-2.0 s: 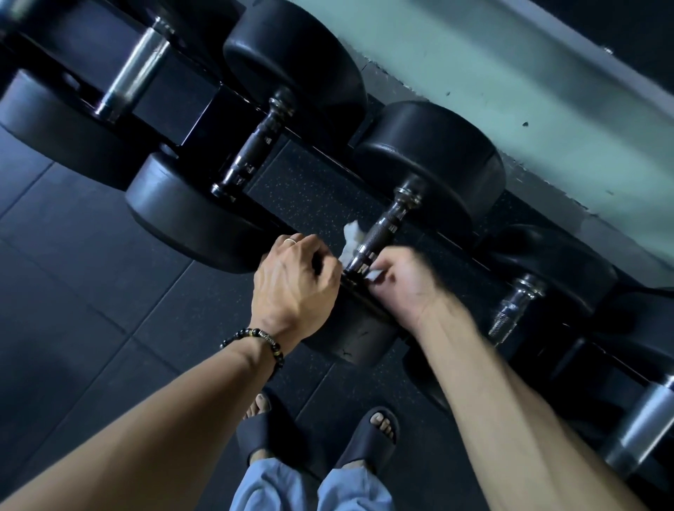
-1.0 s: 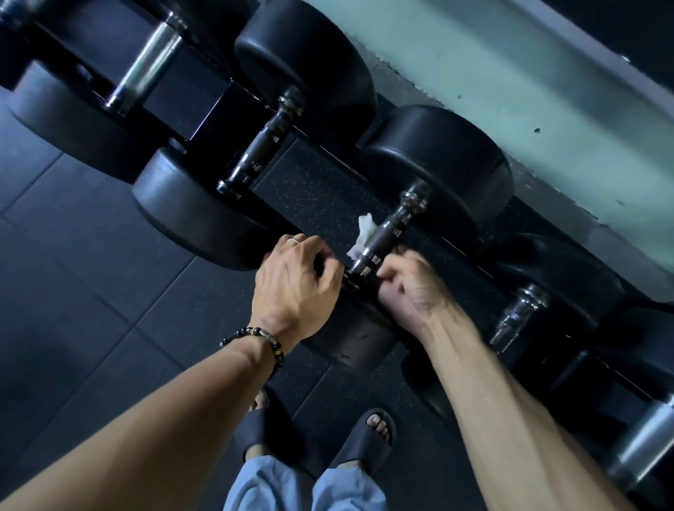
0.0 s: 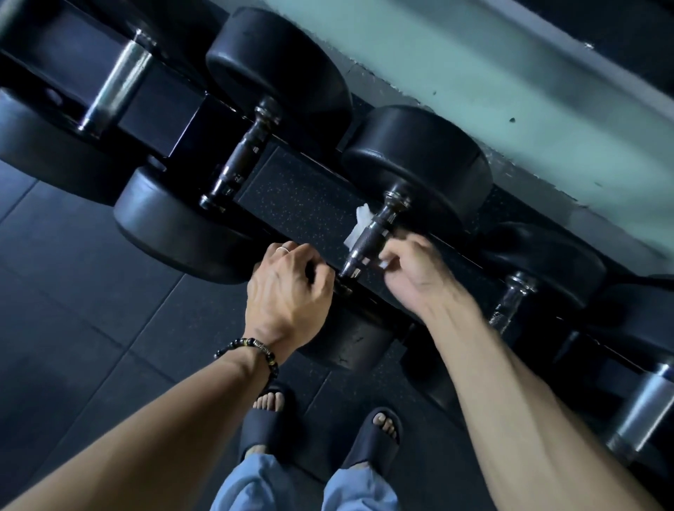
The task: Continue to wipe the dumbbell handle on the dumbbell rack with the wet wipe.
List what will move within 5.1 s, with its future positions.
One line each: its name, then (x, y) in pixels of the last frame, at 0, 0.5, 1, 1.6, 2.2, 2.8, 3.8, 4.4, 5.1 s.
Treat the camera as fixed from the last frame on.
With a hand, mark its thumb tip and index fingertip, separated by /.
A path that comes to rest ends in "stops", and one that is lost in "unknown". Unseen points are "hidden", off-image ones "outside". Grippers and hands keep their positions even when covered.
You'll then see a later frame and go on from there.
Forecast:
white wet wipe: (361, 228) (376, 273) (330, 216) (362, 229) (369, 222) (383, 228) (374, 237) (385, 224) (356, 256)
left hand: (319, 260)/(323, 275) (356, 257)/(337, 233) (321, 212)/(314, 221) (360, 235)/(348, 254) (361, 229)/(367, 237) (407, 217)/(382, 216) (369, 232)/(369, 227) (375, 219)/(373, 231) (351, 256)/(348, 252)
right hand: (378, 262)/(368, 241) (393, 290)/(374, 265) (374, 289)/(370, 280) (378, 300)/(358, 312) (375, 299)/(356, 314) (374, 299)/(354, 309) (374, 299)/(356, 316) (375, 297)/(355, 314) (378, 300)/(363, 319)

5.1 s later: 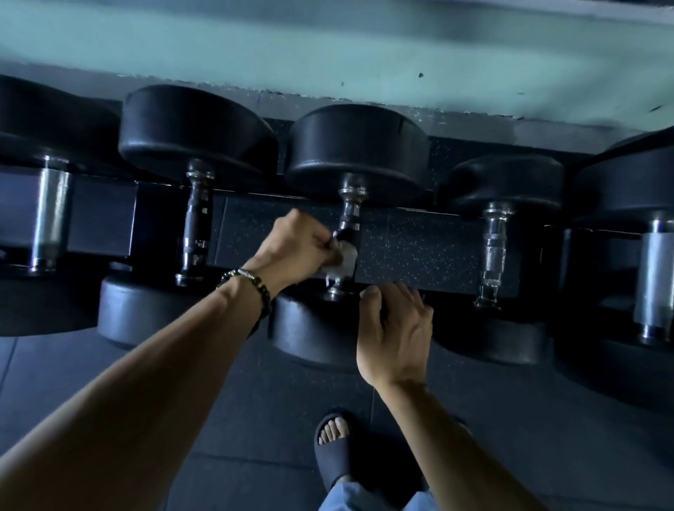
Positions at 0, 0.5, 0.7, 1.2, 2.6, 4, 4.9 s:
white wet wipe: (341, 259) (330, 273) (338, 257) (333, 262) (349, 241) (345, 244) (416, 279)
left hand: (337, 261)/(333, 259) (312, 272)/(333, 279) (330, 256)/(340, 260) (335, 263)/(340, 262) (330, 247)/(339, 248) (328, 243)/(339, 251) (431, 272)/(443, 278)
right hand: (378, 289)/(374, 312) (377, 290)/(370, 310) (377, 290)/(371, 310) (375, 291)/(364, 312) (375, 288)/(370, 312) (376, 289)/(371, 311) (420, 284)/(426, 286)

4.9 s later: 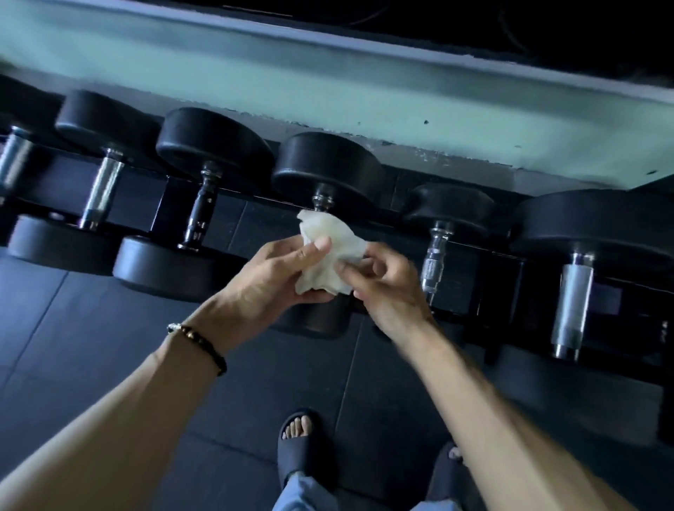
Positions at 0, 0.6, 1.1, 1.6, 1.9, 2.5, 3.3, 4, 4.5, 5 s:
white wet wipe: (329, 253) (415, 296) (440, 323) (457, 308) (468, 295) (443, 274) (434, 267) (429, 279) (425, 249) (419, 274)
left hand: (327, 242)/(348, 255) (371, 295)/(383, 295) (395, 286)/(422, 292) (439, 316)/(433, 317) (452, 288)/(442, 286) (429, 296)/(403, 284) (426, 296)/(407, 285) (424, 299)/(408, 296) (426, 299)/(401, 291) (427, 300)/(403, 291)
right hand: (336, 261)/(341, 264) (475, 292)/(472, 290) (452, 331)/(440, 289) (463, 304)/(458, 291) (480, 285)/(480, 275) (450, 280)/(433, 264) (440, 283)/(423, 275) (440, 303)/(428, 309) (449, 252)/(430, 248) (435, 293)/(424, 296)

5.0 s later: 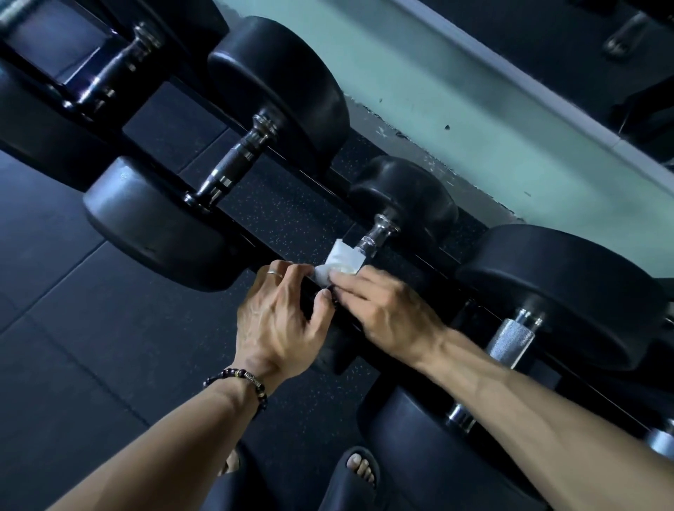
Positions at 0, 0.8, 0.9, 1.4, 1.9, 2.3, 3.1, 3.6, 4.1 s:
white wet wipe: (341, 260) (340, 269) (357, 239) (396, 258) (378, 253) (381, 249) (360, 283) (352, 288) (350, 292)
left hand: (326, 289)/(313, 273) (325, 289)/(313, 272) (326, 288)/(311, 271) (326, 286)/(312, 269) (326, 287)/(313, 275) (325, 287)/(314, 278) (291, 274)/(298, 263) stops
right hand: (347, 289)/(336, 288) (352, 288)/(337, 290) (371, 254)/(350, 245) (417, 278)/(410, 270) (384, 246)/(389, 242) (386, 242)/(389, 241) (357, 274)/(369, 281) (341, 287)/(349, 288) (339, 281)/(346, 301)

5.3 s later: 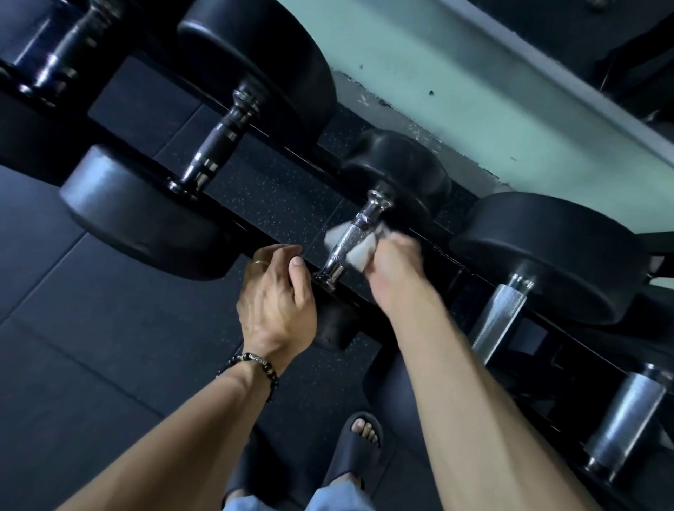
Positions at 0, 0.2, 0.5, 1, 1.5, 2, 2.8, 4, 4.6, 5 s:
white wet wipe: (356, 244) (344, 261) (343, 256) (343, 266) (357, 225) (363, 268) (370, 272) (368, 204) (353, 230) (345, 236)
left hand: (294, 256)/(302, 246) (295, 256)/(302, 246) (295, 256)/(301, 244) (295, 256)/(301, 245) (296, 255)/(302, 246) (295, 257)/(301, 249) (359, 246)/(373, 261) (358, 216)/(352, 232) (351, 232)/(331, 249) (344, 237)/(327, 252)
right hand: (356, 242)/(355, 238) (334, 263)/(342, 261) (355, 257)/(352, 251) (348, 264)/(336, 257) (369, 238)/(363, 221) (360, 259)/(346, 266) (396, 271)/(388, 267) (346, 298)/(337, 290) (347, 301)/(340, 298) (348, 300)/(336, 301)

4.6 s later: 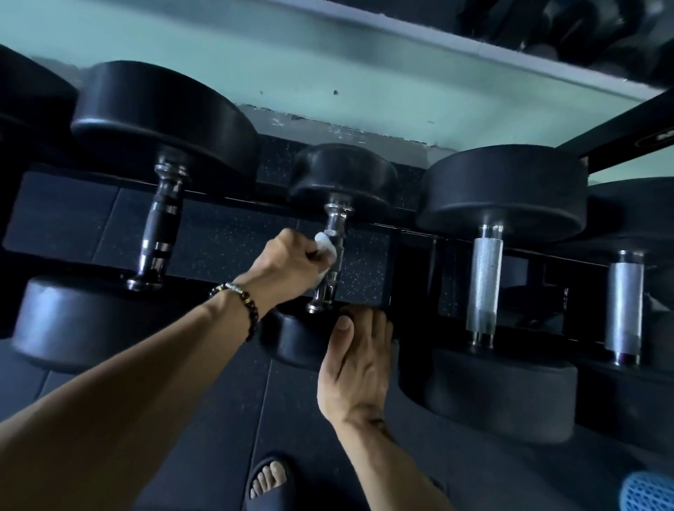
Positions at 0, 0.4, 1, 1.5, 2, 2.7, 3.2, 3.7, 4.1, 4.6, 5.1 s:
white wet wipe: (325, 248) (321, 257) (325, 246) (316, 268) (334, 268) (323, 260) (325, 235) (341, 232) (308, 270) (424, 327) (557, 335)
left hand: (325, 251)/(314, 274) (321, 258)/(311, 280) (322, 253)/(332, 260) (301, 272)/(312, 284) (305, 287)/(346, 278) (311, 297)/(323, 285) (339, 237)/(334, 248) (344, 228)/(349, 241) (311, 268)/(300, 288) (415, 323)/(405, 328) (527, 308)/(536, 317)
right hand: (352, 316)/(343, 316) (352, 316)/(341, 321) (355, 312)/(339, 315) (355, 313)/(340, 319) (356, 312)/(343, 317) (355, 312)/(340, 319) (355, 312)/(342, 315) (353, 313)/(341, 314) (342, 316)/(356, 285) (463, 323)/(449, 309) (583, 351)/(575, 335)

